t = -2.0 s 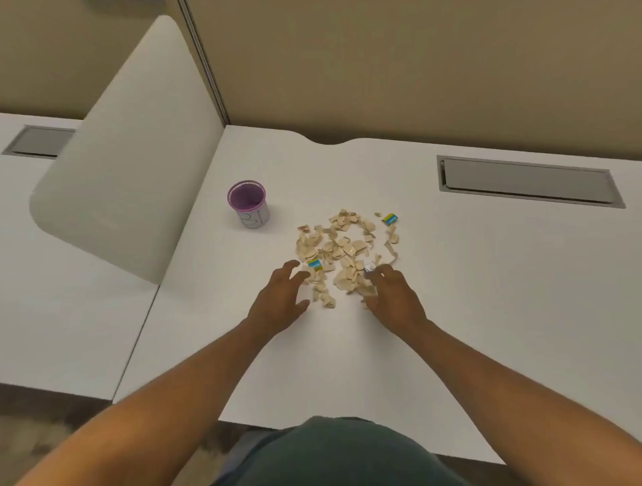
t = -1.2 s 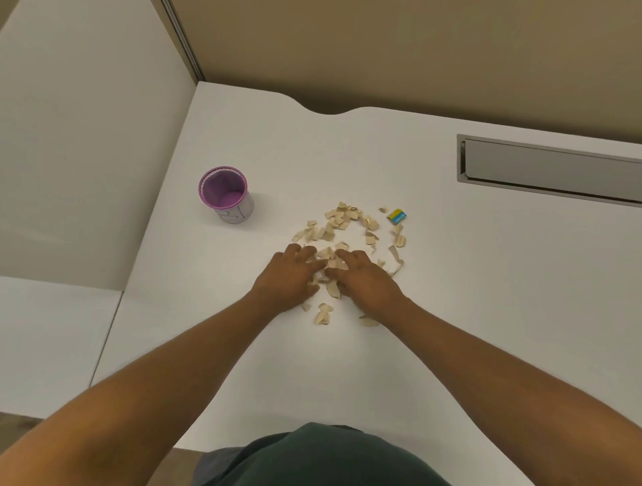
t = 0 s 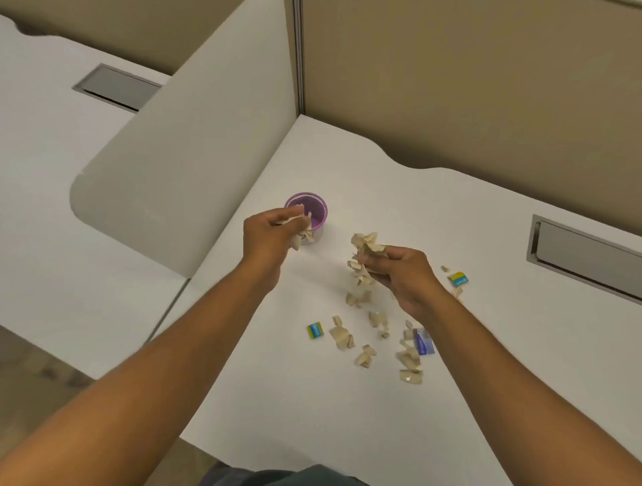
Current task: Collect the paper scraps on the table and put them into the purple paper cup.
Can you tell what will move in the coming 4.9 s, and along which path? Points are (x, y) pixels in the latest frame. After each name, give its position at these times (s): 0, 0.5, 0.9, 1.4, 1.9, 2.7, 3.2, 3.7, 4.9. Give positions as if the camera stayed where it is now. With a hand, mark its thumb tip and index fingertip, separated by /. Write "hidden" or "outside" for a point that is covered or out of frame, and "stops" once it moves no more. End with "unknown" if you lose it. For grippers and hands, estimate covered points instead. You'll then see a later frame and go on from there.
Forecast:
bunch of beige paper scraps: (301, 233) (279, 220) (273, 222) (309, 212) (306, 216) (306, 216) hidden hidden hidden
bunch of beige paper scraps: (365, 251) (298, 196) (302, 215) hidden hidden hidden hidden hidden hidden
bunch of beige paper scraps: (405, 266) (405, 266) (405, 266) (405, 266) (389, 268) (374, 285) (314, 206) (304, 216) hidden
left hand: (311, 221)/(304, 214) (283, 206)/(275, 200) (278, 208)/(270, 202) (311, 191)/(311, 197) (339, 250)/(340, 250) (332, 290)/(333, 264) (322, 295)/(321, 262) stops
right hand: (362, 260)/(362, 258) (308, 204)/(298, 197) (314, 217)/(308, 208) (376, 252)/(374, 249) (385, 269)/(405, 253) (389, 294)/(375, 288) (323, 211)/(315, 206) (318, 209)/(311, 196) (346, 331)/(338, 312)

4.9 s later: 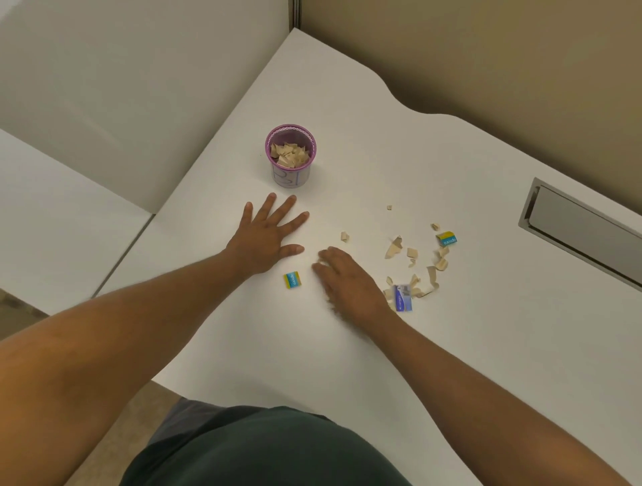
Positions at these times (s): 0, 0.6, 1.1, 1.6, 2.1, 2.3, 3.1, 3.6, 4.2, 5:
bunch of beige paper scraps: (334, 291) (339, 286) (340, 224) (283, 152) (291, 154) hidden hidden hidden hidden hidden
bunch of beige paper scraps: (426, 267) (426, 267) (426, 267) (426, 267) (426, 267) (426, 267) (442, 265) (450, 265) (360, 262) (354, 270)
right hand: (325, 284)/(319, 263) (357, 302)/(338, 288) (338, 208)/(332, 206) (297, 159)/(285, 160) (384, 185)/(379, 175) (364, 223)/(381, 203) (407, 237)/(434, 223) (438, 269)/(450, 259) (338, 271)/(359, 241) (368, 291)/(355, 279)

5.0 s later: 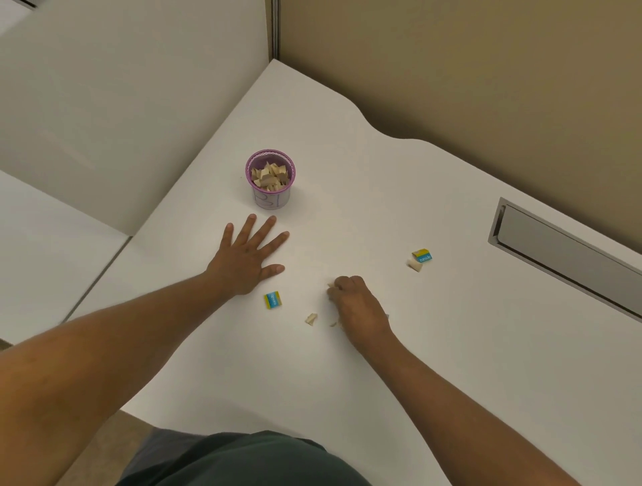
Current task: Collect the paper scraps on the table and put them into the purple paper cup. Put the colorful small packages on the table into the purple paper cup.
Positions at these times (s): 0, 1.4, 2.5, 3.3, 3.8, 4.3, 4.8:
yellow and blue small package: (272, 300) (272, 300) (355, 328) (337, 320) (323, 275) (272, 178) (266, 175)
bunch of beige paper scraps: (333, 288) (280, 177) (271, 176) hidden hidden hidden hidden
bunch of beige paper scraps: (364, 334) (364, 334) (352, 342) (334, 317) (313, 271) (266, 174) (270, 176)
right hand: (348, 308)/(335, 297) (290, 181)/(279, 176) (361, 351)/(367, 326) (347, 340)/(330, 318) (314, 276)/(311, 270) (278, 179)/(275, 180) (271, 179)/(261, 170)

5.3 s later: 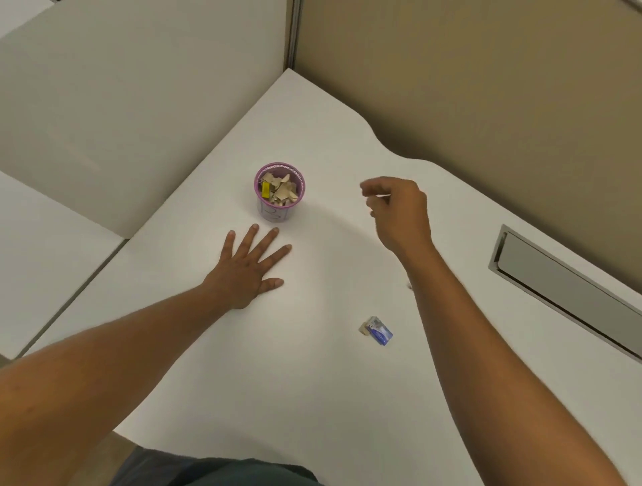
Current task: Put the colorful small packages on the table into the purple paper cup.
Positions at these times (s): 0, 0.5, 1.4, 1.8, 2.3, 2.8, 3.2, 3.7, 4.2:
yellow and blue small package: hidden hidden (302, 178) (278, 180) (281, 176) stops
blue-purple small package: (378, 331) (378, 331) (378, 331) (378, 331) (378, 331) (365, 317) (352, 306) (278, 183) (279, 188)
left hand: (279, 275)/(283, 240) (286, 279)/(284, 247) (281, 277)/(286, 241) (281, 277)/(286, 241) (282, 278)/(284, 241) (286, 279)/(284, 249) (287, 291)/(288, 243) stops
right hand: (378, 199)/(363, 188) (404, 292)/(406, 267) (296, 180)/(300, 179) (287, 183)/(289, 184) (373, 247)/(371, 241) (359, 336)/(349, 313) (355, 308)/(353, 308) (283, 193)/(279, 186) (294, 203)/(286, 197)

